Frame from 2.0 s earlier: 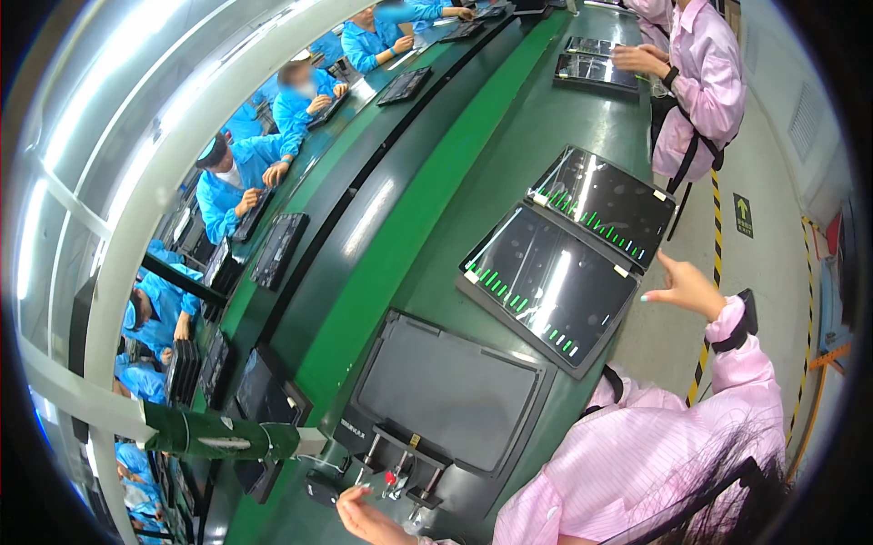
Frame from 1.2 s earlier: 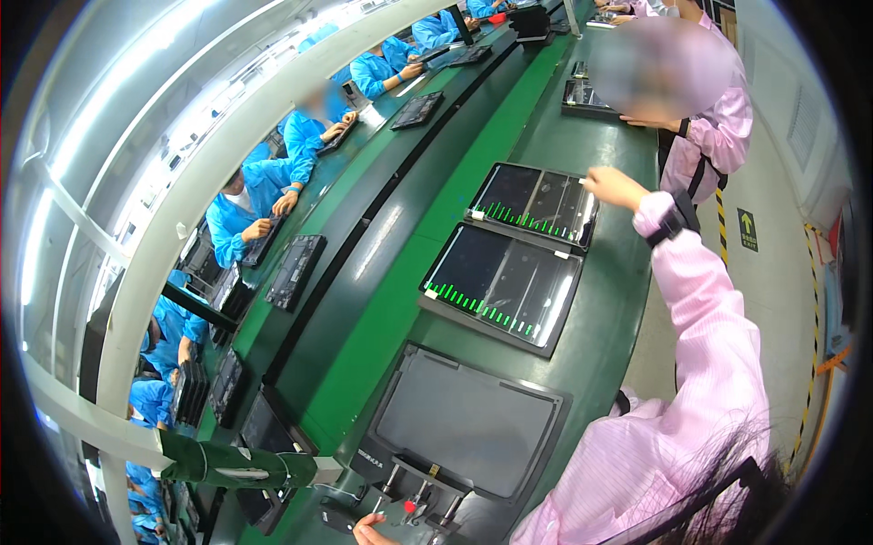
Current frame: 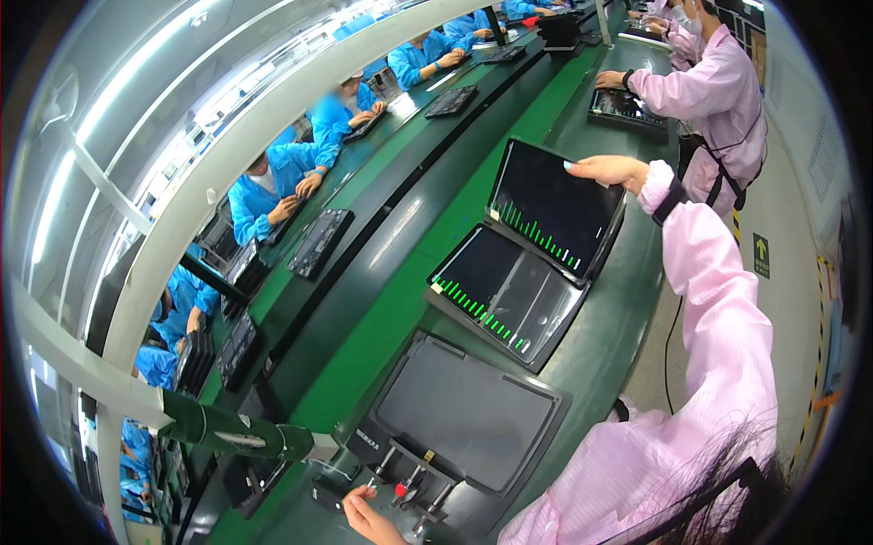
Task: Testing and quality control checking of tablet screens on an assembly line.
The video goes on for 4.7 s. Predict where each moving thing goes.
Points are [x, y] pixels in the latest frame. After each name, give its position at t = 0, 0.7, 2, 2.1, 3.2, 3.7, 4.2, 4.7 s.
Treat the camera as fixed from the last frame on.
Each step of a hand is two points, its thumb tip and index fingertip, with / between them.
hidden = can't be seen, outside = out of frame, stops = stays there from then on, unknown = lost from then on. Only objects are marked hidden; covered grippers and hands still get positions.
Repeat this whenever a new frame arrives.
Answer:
black tablet with green test list: [557, 208] [425, 345] [468, 380] [473, 383] [474, 403] stops
sliding clamp with red handle: [401, 490] hidden [406, 489] [405, 489] [383, 513] [419, 482] [411, 486] [411, 486]
left hand: [355, 496]/[370, 488] [423, 457]/[422, 457] [407, 476]/[391, 463] [405, 479]/[390, 465] [380, 508]/[350, 484] [426, 473]/[390, 451] [338, 503]/[333, 493] [332, 509]/[325, 506]
right hand: [565, 166]/[570, 174] [498, 314]/[468, 336] [500, 352]/[497, 361] [502, 356]/[500, 364] [491, 379]/[496, 359] [502, 394]/[496, 352] [507, 374]/[496, 355] [506, 375]/[494, 359]

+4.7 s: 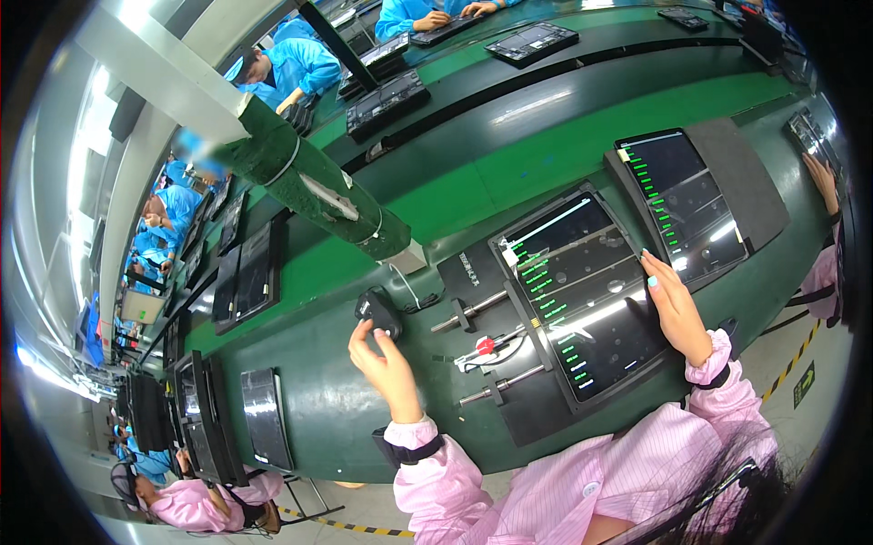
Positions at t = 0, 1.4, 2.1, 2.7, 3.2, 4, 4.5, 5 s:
black tablet with green test list: [585, 294] [586, 287] [586, 287] [586, 287] [593, 289] [606, 281] [751, 178] [731, 176]
left hand: [378, 331]/[369, 324] [481, 336]/[474, 335] [492, 329]/[477, 291] [395, 313]/[363, 306] [402, 314]/[363, 303] [481, 336]/[475, 311] [464, 327]/[463, 311] [440, 329]/[449, 324]
right hand: [652, 284]/[645, 262] [572, 377]/[568, 357] [632, 241]/[633, 241] [648, 244]/[651, 248] [639, 267]/[641, 258] [655, 294]/[655, 237] [793, 174]/[777, 160] [798, 158]/[793, 152]

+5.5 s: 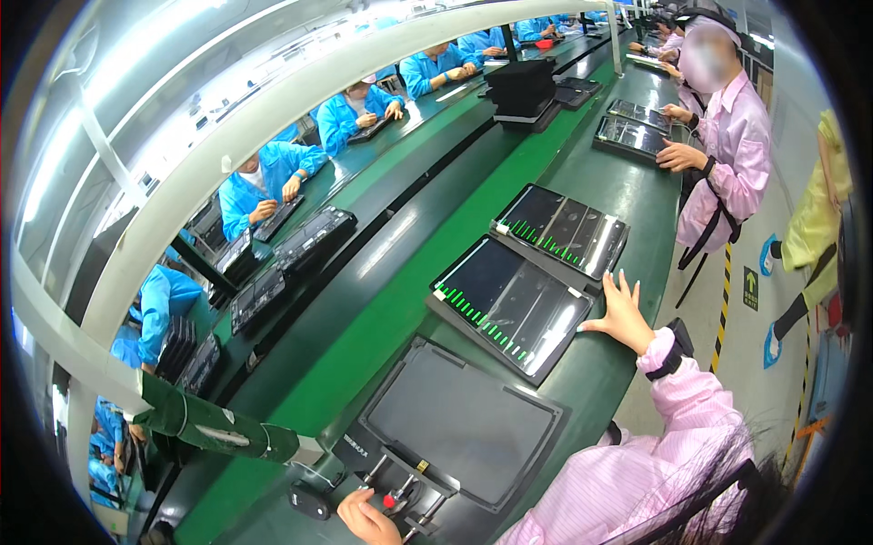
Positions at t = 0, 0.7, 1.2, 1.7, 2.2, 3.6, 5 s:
black tablet with green test list: [562, 232] [476, 189] stops
black tablet with green test list: [511, 305] [427, 242] [420, 245] stops
dark foam tray: [539, 264] [453, 213] stops
black tablet with green test list: [633, 138] [633, 138] [633, 138] [595, 183] [601, 192] [534, 320] [468, 390]
black tablet with green test list: [641, 116] [641, 116] [641, 116] [638, 138] [635, 141] [623, 300] [623, 300]
dark foam tray: [637, 127] [637, 127] [637, 127] [621, 154] [617, 164] [579, 289] [579, 289]
right hand: [581, 331]/[610, 275] [476, 258]/[500, 213] [566, 182]/[569, 179] [611, 162]/[616, 169] [603, 159]/[619, 177] [591, 288]/[574, 291] [584, 340]/[514, 362]

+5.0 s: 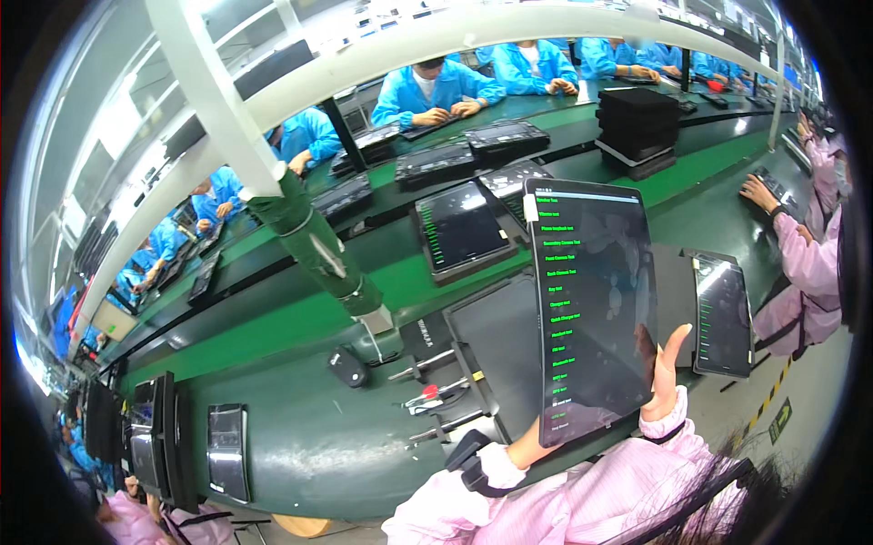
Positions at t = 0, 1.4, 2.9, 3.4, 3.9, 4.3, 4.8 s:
black tablet with green test list: [593, 311] [529, 356] [529, 357] [531, 353] [537, 342] [556, 353] [646, 305]
sliding clamp with red handle: [430, 391] [397, 409] [429, 392] stops
left hand: [565, 420]/[567, 391] [382, 393]/[387, 378] [358, 375]/[335, 359] [362, 374]/[340, 359] [383, 385]/[378, 368] [500, 438]/[521, 380] [559, 409]/[577, 403]
right hand: [685, 322]/[625, 315] [595, 322]/[589, 343] [586, 335]/[579, 325] [605, 319]/[580, 321] [586, 341]/[576, 317] [675, 334]/[622, 326] [693, 306]/[676, 298]

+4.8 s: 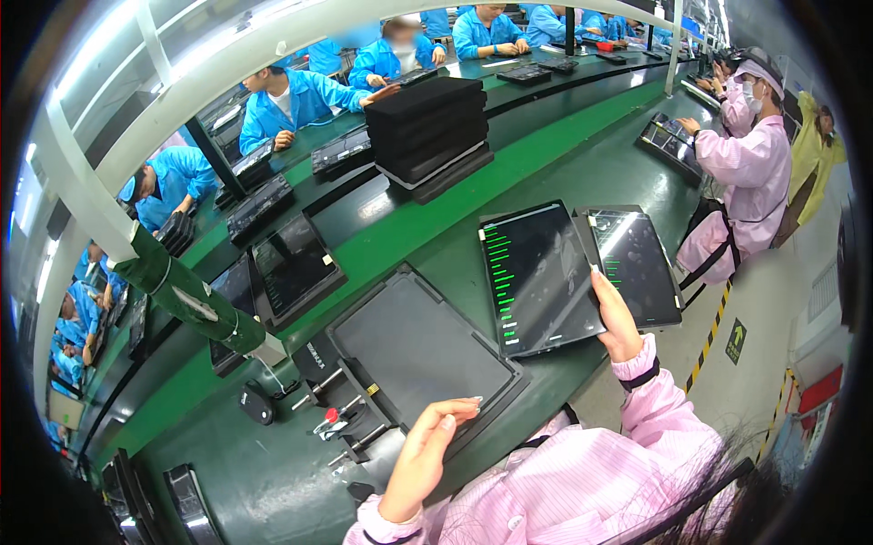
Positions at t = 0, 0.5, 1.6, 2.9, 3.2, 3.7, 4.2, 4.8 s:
black tablet with green test list: [543, 279] [540, 283] [491, 270] [483, 264] stops
black tablet with green test list: [634, 267] [634, 267] [556, 210] [576, 212] [529, 246] [481, 294] [465, 325] [459, 318]
dark foam tray: [584, 245] [584, 245] [522, 237] [545, 229] stops
left hand: [453, 416]/[476, 404] [480, 287]/[476, 291] [470, 275]/[481, 283] [358, 404]/[362, 363] [458, 369]/[459, 347] [434, 379]/[427, 378] [482, 412]/[492, 397] [350, 396]/[338, 379]
right hand: [596, 271]/[575, 266] [686, 240]/[684, 236] [571, 166]/[582, 189] [611, 179]/[602, 195] [603, 222]/[570, 220] [555, 274]/[514, 276] [533, 284]/[499, 288] [519, 270]/[494, 280]

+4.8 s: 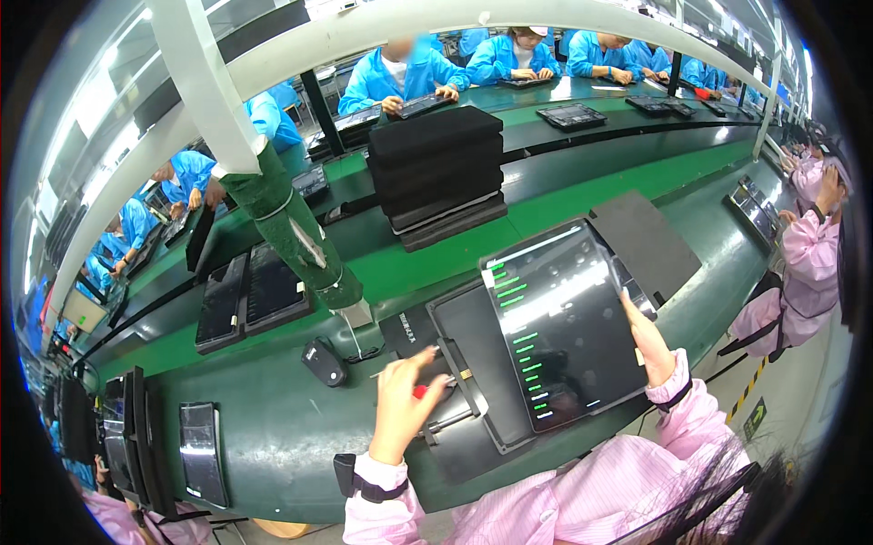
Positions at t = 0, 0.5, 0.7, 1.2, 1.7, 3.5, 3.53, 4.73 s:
black tablet with green test list: [563, 324] [535, 344] [525, 350] [520, 353] [518, 354] [520, 351] [520, 351] [644, 254]
sliding clamp with red handle: [420, 392] [381, 402] [378, 406] [383, 406] [421, 393] stops
left hand: [441, 376]/[434, 356] [371, 391]/[366, 384] [379, 391]/[367, 410] [387, 389]/[375, 412] [433, 383]/[423, 396] [388, 385]/[371, 359] [400, 389]/[381, 360] [486, 412]/[522, 420]
right hand: [625, 293]/[598, 297] [583, 305]/[570, 315] [574, 306]/[558, 319] [575, 307]/[564, 310] [565, 314]/[562, 317] [570, 354]/[579, 345] [569, 354]/[578, 346] [730, 254]/[686, 241]

